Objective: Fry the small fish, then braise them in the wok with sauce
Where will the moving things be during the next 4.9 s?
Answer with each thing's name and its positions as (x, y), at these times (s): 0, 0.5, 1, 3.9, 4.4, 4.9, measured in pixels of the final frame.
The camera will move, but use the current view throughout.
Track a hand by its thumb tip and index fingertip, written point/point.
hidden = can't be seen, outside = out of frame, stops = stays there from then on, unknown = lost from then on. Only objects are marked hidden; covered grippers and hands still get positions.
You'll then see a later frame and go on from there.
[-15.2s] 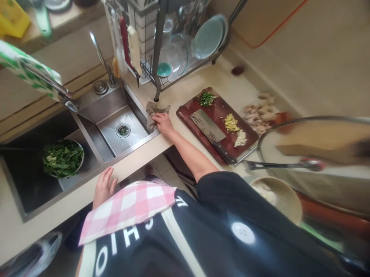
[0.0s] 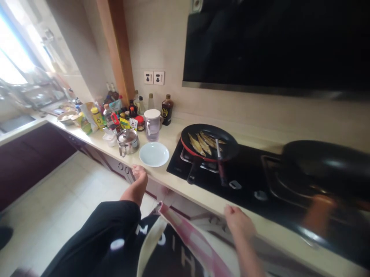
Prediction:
metal spatula with dark red handle: (220, 156) (220, 156) (220, 156) (220, 156) (220, 155) (223, 147)
right hand: (228, 204)/(231, 209) (230, 206)/(232, 212) (230, 206)/(231, 212) (232, 205)/(231, 209) (218, 171)/(231, 167) (221, 161)/(227, 156)

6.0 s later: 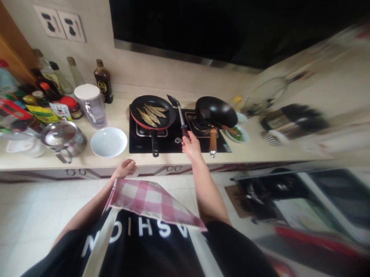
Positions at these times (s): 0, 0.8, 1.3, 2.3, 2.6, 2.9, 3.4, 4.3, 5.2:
metal spatula with dark red handle: (181, 118) (176, 121) (176, 122) (177, 118) (178, 118) (176, 122) (177, 119) (172, 117) (171, 117)
left hand: (136, 161)/(135, 165) (157, 151)/(155, 154) stops

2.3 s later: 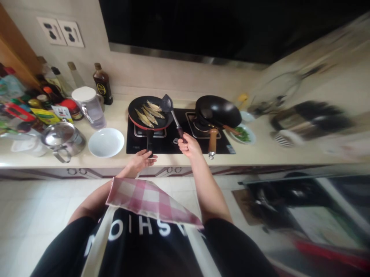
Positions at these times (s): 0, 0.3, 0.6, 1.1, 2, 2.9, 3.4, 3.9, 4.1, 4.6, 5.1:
right hand: (181, 134)/(184, 135) (181, 134)/(183, 133) (178, 136)/(178, 132) (179, 132)/(181, 131) (178, 131)/(179, 134) (177, 134)/(178, 129) (175, 135)/(176, 129) (173, 133)/(176, 128) (172, 134)/(177, 128) (183, 136)/(185, 132) (190, 135)/(192, 139)

